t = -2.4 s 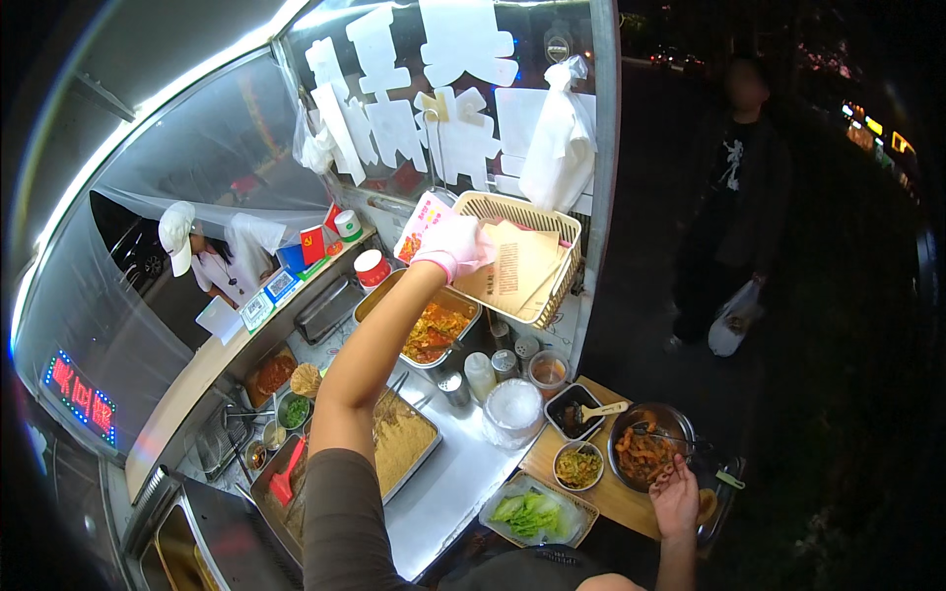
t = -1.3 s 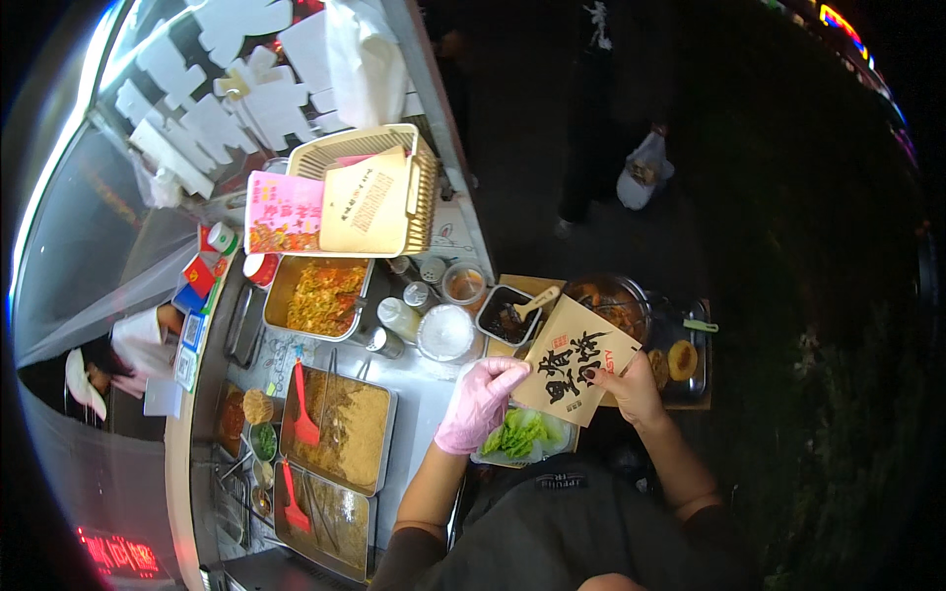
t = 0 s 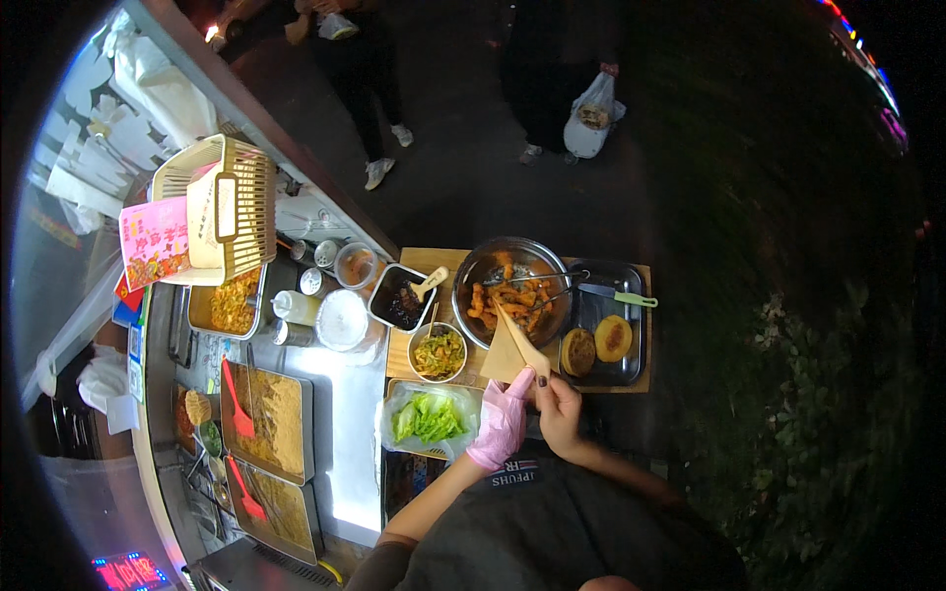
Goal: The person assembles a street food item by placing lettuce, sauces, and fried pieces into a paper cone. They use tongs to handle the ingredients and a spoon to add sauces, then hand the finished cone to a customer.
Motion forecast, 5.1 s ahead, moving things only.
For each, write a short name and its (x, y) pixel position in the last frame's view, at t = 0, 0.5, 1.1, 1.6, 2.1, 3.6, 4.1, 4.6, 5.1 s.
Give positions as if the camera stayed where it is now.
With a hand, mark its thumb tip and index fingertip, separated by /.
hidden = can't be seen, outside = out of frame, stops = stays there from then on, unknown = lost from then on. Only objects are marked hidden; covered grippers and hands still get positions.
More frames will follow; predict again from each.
brown printed paper pouch: (513, 352) (495, 356) (488, 373) (518, 373) (545, 344) (525, 299) (509, 328) (485, 328) (461, 330)
metal tongs with black handles: (538, 276) (526, 278) (626, 271) (612, 322) (628, 358) (610, 361) (584, 353) (555, 363) (631, 351)
round golden flatbread bun: (578, 352) (578, 352) (578, 352) (583, 351) (582, 359) (555, 339) (537, 308) (518, 325) (473, 342)
left hand: (529, 373)/(527, 367) (497, 386)/(484, 395) (486, 400)/(475, 410) (521, 395)/(513, 402) (546, 368)/(540, 362) (499, 309)/(502, 301) (475, 322)/(486, 310) (454, 318)/(465, 307) (444, 335)/(463, 321)
right hand: (534, 388)/(527, 385) (567, 292)/(543, 258) (650, 283)/(639, 264) (639, 310)/(629, 304) (669, 361)/(658, 360) (626, 381)/(618, 379) (611, 381)/(605, 369) (590, 386)/(585, 373) (668, 391)/(670, 361)

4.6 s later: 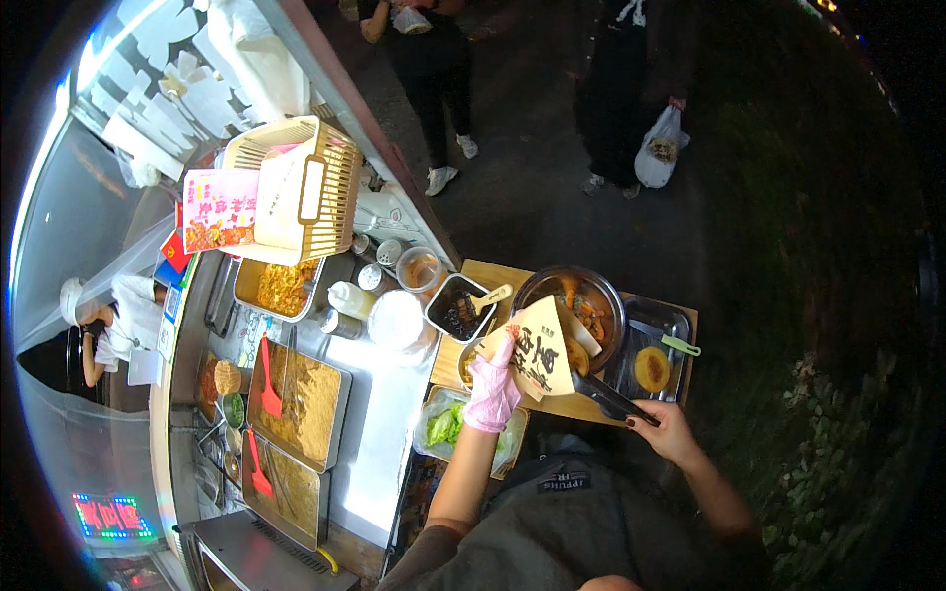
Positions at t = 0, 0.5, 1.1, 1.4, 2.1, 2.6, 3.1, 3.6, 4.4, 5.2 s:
brown printed paper pouch: (538, 350) (512, 349) (539, 350) (524, 346) (487, 362) (453, 361) (445, 340) (435, 341) (472, 374) (459, 362)
metal tongs with black handles: (603, 393) (676, 388) (665, 383) stops
round golden flatbread bun: (572, 352) (519, 365) (544, 374) (530, 363) (506, 352) (470, 348) (468, 340) (458, 341) hidden (473, 384)
green-handled knife: (665, 338) (665, 338) (663, 336) (672, 324) (634, 400) (572, 395) (528, 379) (589, 410) (612, 409) (699, 316)
left hand: (510, 336)/(521, 327) (497, 351)/(515, 340) (522, 360)/(541, 357) (507, 363)/(523, 346) (479, 373)/(486, 345) (439, 372)/(447, 337) (447, 357)/(465, 334) (427, 355)/(450, 331) (469, 382)/(460, 358) (482, 390)/(466, 368)
right hand: (627, 420)/(624, 407) (697, 434)/(704, 406) (676, 363)/(682, 341) (687, 352)/(685, 345) (662, 422)/(663, 401) (595, 401)/(609, 398) (539, 395)/(553, 393) (610, 419)/(616, 402) (615, 404)/(613, 379) (710, 335)/(711, 322)

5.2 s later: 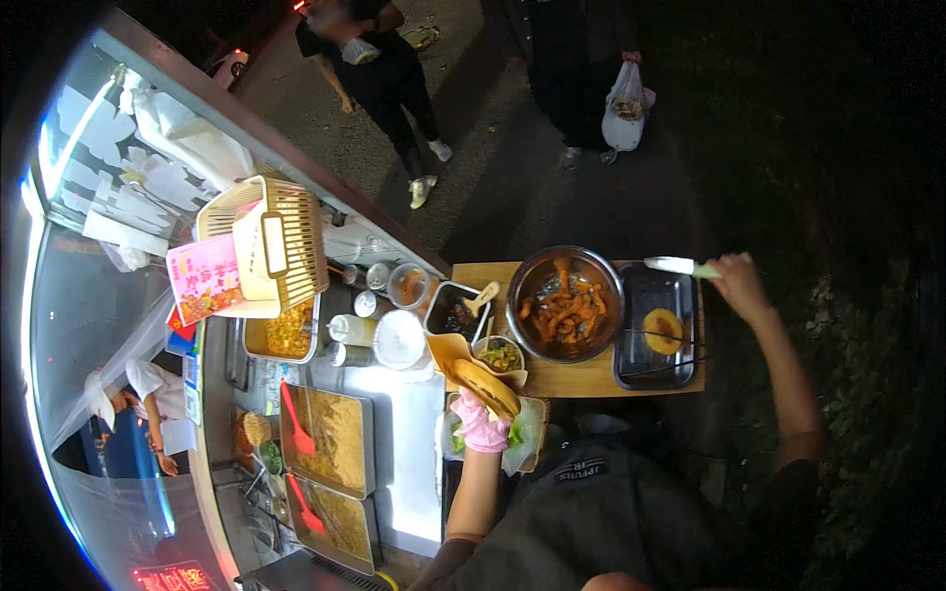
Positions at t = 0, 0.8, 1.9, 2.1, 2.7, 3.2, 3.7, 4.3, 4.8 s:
brown printed paper pouch: (466, 369) (505, 353) (475, 378) (493, 366) (482, 358) (463, 342) (495, 342) (473, 338) (428, 388)
metal tongs with black handles: (670, 350) (654, 344) (523, 392) (528, 388) (534, 409) (512, 382) (454, 389) (434, 411) (635, 353)
round golden flatbread bun: (486, 387) (519, 367) (499, 359) (521, 352) (495, 355) (477, 357) (502, 349) (489, 357) (441, 399)
green-handled knife: (686, 267) (671, 295) stops
left hand: (494, 391)/(473, 373) (485, 374)/(504, 348) (493, 386)/(493, 333) (527, 388)/(483, 343) (472, 410)/(441, 302) (424, 356)/(457, 318) (449, 348)/(487, 318) (435, 361)/(470, 326) (398, 413)/(422, 376)
right hand: (709, 280)/(707, 267) (673, 362)/(672, 338) (593, 381)/(581, 357) (594, 372)/(582, 348) (565, 376)/(566, 392) (592, 364)/(588, 363) (582, 342)/(554, 321) (614, 341)/(590, 319) (685, 361)/(674, 330)

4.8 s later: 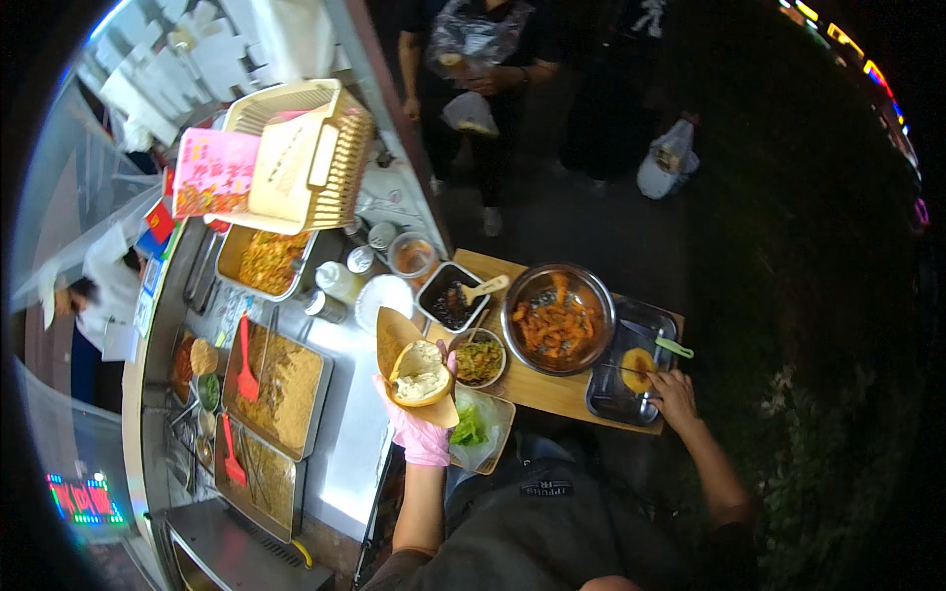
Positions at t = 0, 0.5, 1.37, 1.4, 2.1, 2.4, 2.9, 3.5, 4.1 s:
brown printed paper pouch: (409, 359) (384, 370) (417, 333) (416, 333) (388, 342) (388, 337) (385, 329) (397, 309) (391, 315)
round golden flatbread bun: (420, 374) (397, 384) (427, 348) (427, 348) (398, 353) (398, 347) (395, 339) (407, 325) (403, 342)
wooden-handled sauce brush: (482, 290) (466, 291) (454, 294) (454, 294) (478, 292) (489, 288) (487, 280) (451, 284) (416, 334)
left hand: (371, 376)/(407, 345) (352, 392)/(379, 357) (382, 346)/(407, 317) (382, 347)/(407, 317) (360, 363)/(383, 327) (358, 358)/(381, 324) (355, 353)/(377, 321) (364, 331)/(393, 303) (351, 332)/(389, 290)
right hand: (652, 405)/(650, 373) (480, 293)/(480, 279) (490, 282)/(484, 288) (491, 282)/(484, 286) (515, 283)/(515, 284) (519, 280)/(518, 285) (518, 274)/(516, 279) (511, 254)/(494, 254) (479, 349)/(451, 335)

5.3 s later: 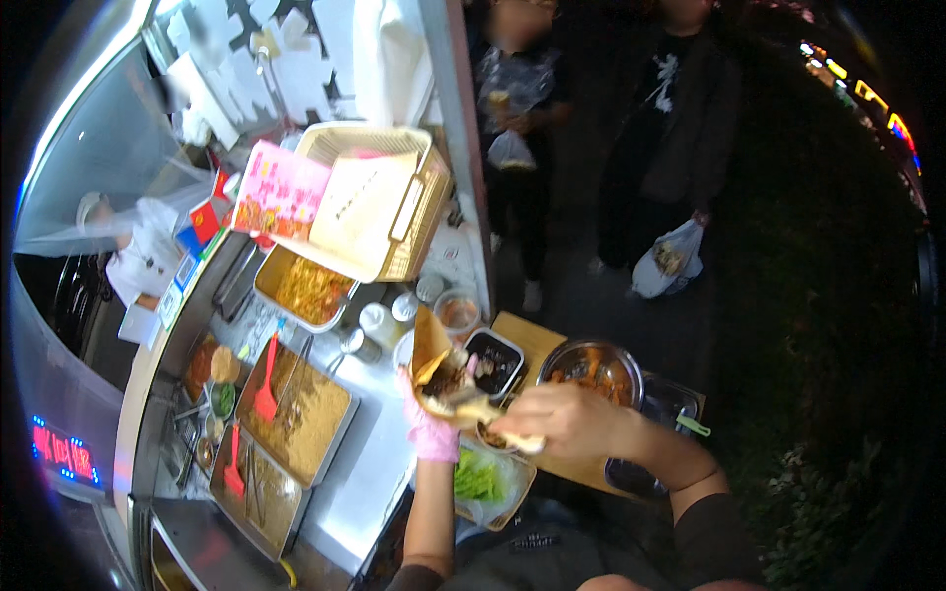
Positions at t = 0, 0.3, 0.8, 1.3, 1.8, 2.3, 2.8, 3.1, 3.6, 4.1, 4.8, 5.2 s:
brown printed paper pouch: (435, 362) (447, 350) (449, 352) (372, 410) (324, 427) (223, 510) (220, 511) (222, 506) (222, 506) (215, 488) (199, 429) (274, 373)
round golden flatbread bun: (446, 384) (459, 375) (462, 378) (394, 433) (346, 451) (238, 521) (231, 518) (233, 513) (232, 510) (226, 492) (212, 441) (284, 395)
wooden-handled sauce brush: (491, 415) (510, 412) (511, 420) (518, 347) stops
small metal spoon: hidden hidden hidden hidden (215, 435) (215, 435) (208, 432) (210, 443) (221, 433) (218, 424) (196, 425) (295, 407)
left hand: (401, 365)/(432, 339) (410, 361)/(445, 333) (409, 364)/(442, 337) (342, 437)/(368, 397) (294, 449)/(331, 408) (222, 533)/(222, 501) (218, 532)/(215, 503) (221, 527)/(217, 499) (222, 526)/(216, 499) (214, 509)/(210, 483) (194, 454)/(194, 424) (245, 391)/(267, 360)
right hand: (514, 433)/(491, 420) (528, 435)/(511, 418) (536, 427)/(516, 416) (531, 332)/(535, 327) (572, 379)/(588, 352) (250, 446)/(243, 433) (216, 423)/(217, 420) (220, 436)/(221, 436) (227, 420)/(231, 427) (226, 408)/(227, 416) (211, 403)/(213, 412) (324, 390)/(317, 393)

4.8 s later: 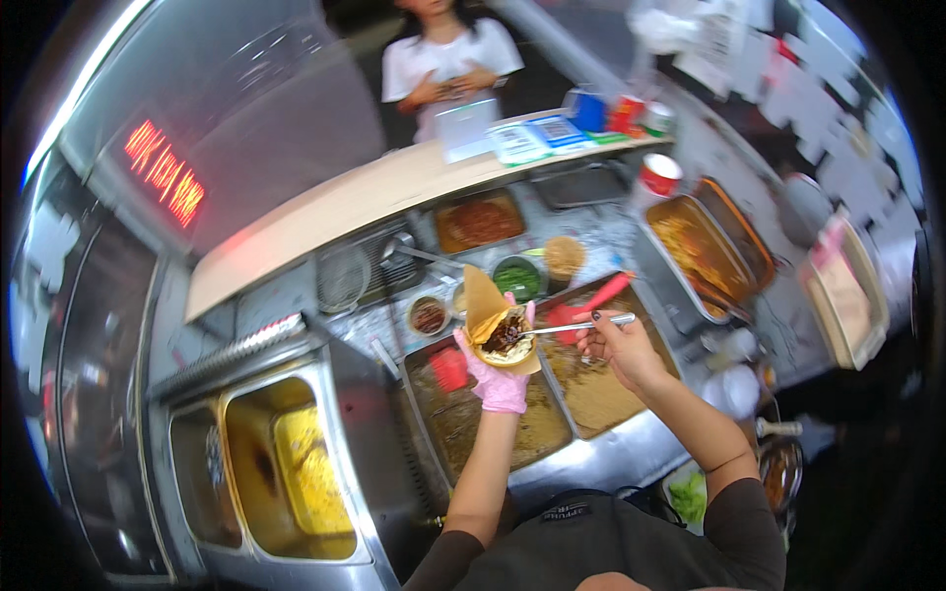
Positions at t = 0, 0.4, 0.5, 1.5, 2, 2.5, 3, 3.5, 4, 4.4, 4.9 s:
brown printed paper pouch: (491, 310) (689, 336) (725, 362) (765, 402) (720, 400) (655, 394) (585, 390) (557, 377) (516, 356) (459, 354) (432, 410)
round golden flatbread bun: (504, 335) (684, 362) (717, 384) (757, 426) (716, 430) (656, 426) (593, 421) (565, 410) (531, 385) (478, 378) (454, 432)
small metal spoon: (573, 327) (751, 395) (771, 424) (819, 475) (782, 468) (724, 468) (680, 451) (645, 435) (611, 420) (571, 332) (460, 313)
left hand: (453, 331)/(481, 298) (653, 331)/(684, 318) (693, 351)/(723, 343) (744, 398)/(764, 383) (688, 409)/(718, 380) (617, 411)/(651, 375) (541, 408)/(573, 366) (513, 394)/(550, 358) (477, 380)/(505, 340) (425, 385)/(445, 346) (400, 434)/(422, 395)
right hand: (597, 313)/(576, 319) (761, 392)/(744, 388) (779, 421)/(765, 414) (812, 470)/(806, 466) (772, 462)/(768, 460) (718, 475)/(724, 463) (690, 435)/(681, 439) (638, 428)/(635, 425) (597, 410)/(592, 408) (579, 326)/(568, 332) (472, 313)/(477, 302)

